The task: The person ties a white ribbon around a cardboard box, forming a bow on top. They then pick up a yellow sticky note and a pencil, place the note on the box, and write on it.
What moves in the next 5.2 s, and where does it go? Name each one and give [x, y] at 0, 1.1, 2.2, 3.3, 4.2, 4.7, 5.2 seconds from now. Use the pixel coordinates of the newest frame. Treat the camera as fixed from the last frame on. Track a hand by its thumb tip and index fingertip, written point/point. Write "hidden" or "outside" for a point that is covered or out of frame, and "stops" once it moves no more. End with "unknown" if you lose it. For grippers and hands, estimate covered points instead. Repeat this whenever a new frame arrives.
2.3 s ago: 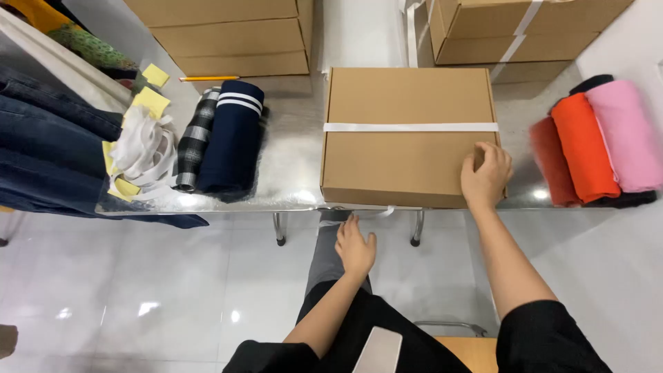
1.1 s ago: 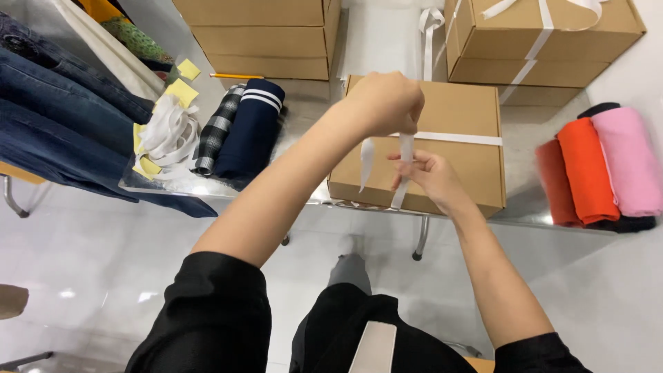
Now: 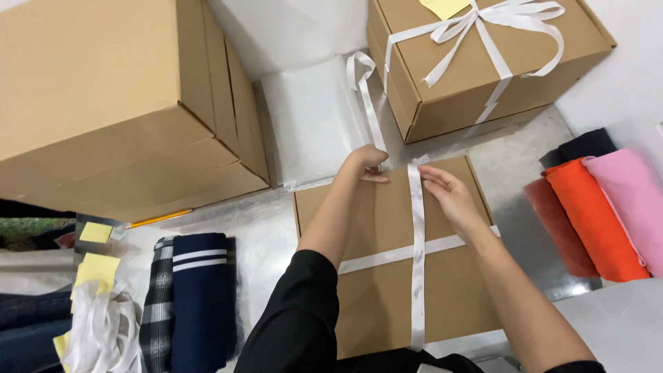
long white ribbon: [418, 247] [420, 287] outside outside outside outside [389, 261]
left hand: [387, 159]/[379, 159] [369, 323]/[389, 306] outside outside outside [346, 236]/[359, 234] [353, 150]/[353, 154]
right hand: [423, 182]/[421, 167] [413, 184]/[405, 178] outside [410, 372]/[406, 369] [458, 345]/[449, 335] [399, 234]/[398, 213] [385, 221]/[391, 198]

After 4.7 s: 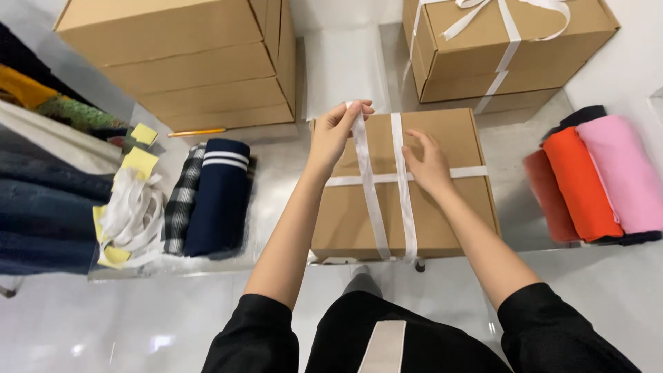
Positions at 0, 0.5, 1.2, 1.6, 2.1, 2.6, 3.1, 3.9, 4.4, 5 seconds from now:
left hand: [360, 102]/[371, 109] [377, 94]/[376, 99] [355, 78]/[349, 71] [358, 169]/[362, 165] [384, 229]/[378, 212] [387, 230]/[372, 205] [387, 228]/[374, 205] [388, 225]/[372, 199] [398, 220]/[390, 211] [393, 212]/[386, 211]
right hand: [403, 147]/[406, 130] [394, 142]/[403, 127] [392, 139]/[403, 127] [407, 145]/[408, 130] [401, 226]/[417, 216] [396, 228]/[410, 223] [409, 242]/[425, 236] [402, 260]/[405, 270] [399, 264]/[404, 278] [396, 270]/[398, 281]

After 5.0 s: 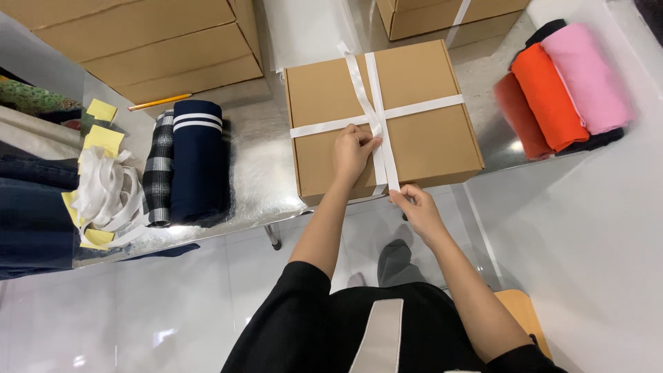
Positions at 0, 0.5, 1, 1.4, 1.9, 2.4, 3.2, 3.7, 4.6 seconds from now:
left hand: [380, 143]/[373, 143] [363, 128]/[346, 113] [296, 123]/[294, 135] [293, 125]/[292, 133] [296, 114]/[293, 132] [293, 124]/[282, 128] [378, 161]/[365, 142] [376, 160]/[366, 142] [374, 148]/[360, 123]
right hand: [391, 194]/[394, 204] [425, 167]/[424, 168] [460, 104]/[468, 96] [459, 103]/[464, 96] [464, 103]/[466, 100] [461, 104]/[466, 98] [388, 166]/[400, 164] [389, 172]/[397, 171] [443, 69]/[431, 78]

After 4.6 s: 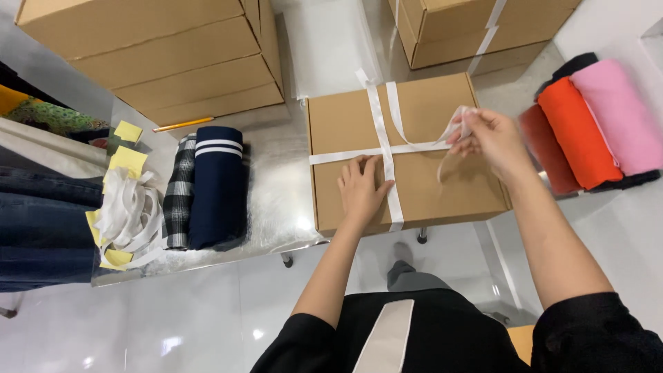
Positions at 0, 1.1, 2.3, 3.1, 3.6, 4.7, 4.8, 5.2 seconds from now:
long white ribbon: [394, 149] [389, 149] [403, 158] [400, 160] [399, 155] [393, 167] [393, 169] [403, 163]
left hand: [391, 184]/[378, 159] [398, 169]/[389, 155] [394, 219]/[387, 200] [397, 209]/[384, 189] [400, 211]/[392, 210] [409, 266]/[403, 257] [408, 277]/[403, 270] [398, 239]/[400, 234]
right hand: [465, 113]/[453, 119] [393, 122]/[393, 125] [420, 240]/[417, 244] [421, 250]/[417, 244] [403, 206]/[398, 197] [390, 189]/[386, 179] [390, 185]/[382, 179] [401, 199]/[393, 196]

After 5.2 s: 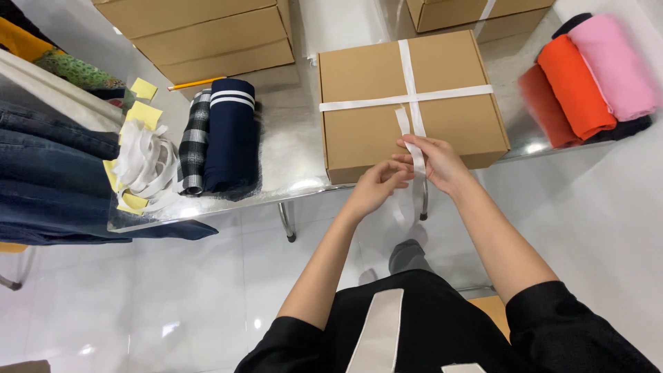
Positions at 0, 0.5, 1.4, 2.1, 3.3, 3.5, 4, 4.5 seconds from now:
long white ribbon: [412, 102] [412, 98] [411, 103] [408, 100] [410, 94] [411, 93] [406, 91] [402, 83]
left hand: [407, 173]/[409, 171] [394, 133]/[396, 130] [409, 66]/[401, 68] [405, 26]/[398, 28] [431, 109]/[426, 110] [427, 101]/[420, 102] [415, 103]/[419, 99] [401, 94]/[395, 84]
right hand: [410, 136]/[402, 137] [402, 112]/[395, 116] [402, 90]/[407, 80] [406, 58]/[403, 54] [392, 44]/[389, 43] [395, 40]/[389, 44] [392, 38]/[389, 47] [417, 14]/[407, 24]

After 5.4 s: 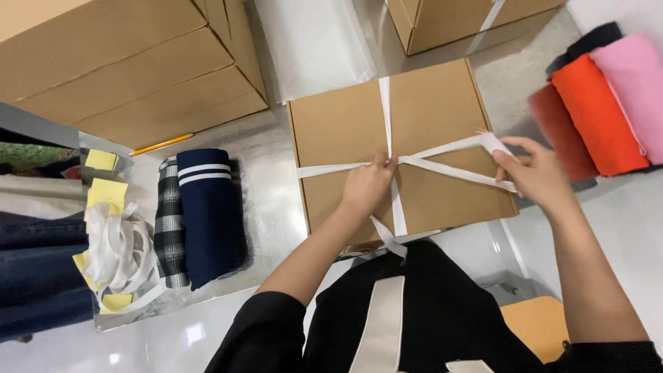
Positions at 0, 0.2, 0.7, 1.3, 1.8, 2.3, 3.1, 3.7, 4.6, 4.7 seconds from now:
long white ribbon: [400, 160] [402, 159] [402, 160] [397, 163] [386, 164] stops
left hand: [380, 174]/[391, 157] [380, 172]/[388, 162] [383, 172]/[393, 163] [375, 173]/[394, 164] [363, 176]/[360, 182] [375, 132]/[381, 141] [388, 149]/[391, 153] [391, 159]/[397, 145] [393, 156]/[393, 149] [392, 157]/[392, 150]
right hand: [497, 152]/[497, 143] [519, 170]/[532, 145] [426, 172]/[436, 166] [422, 175]/[419, 182] [427, 180]/[423, 189] [421, 134]/[411, 145] [398, 146]/[395, 159] [390, 159]/[380, 152] [393, 160]/[402, 143] [392, 161]/[399, 144]

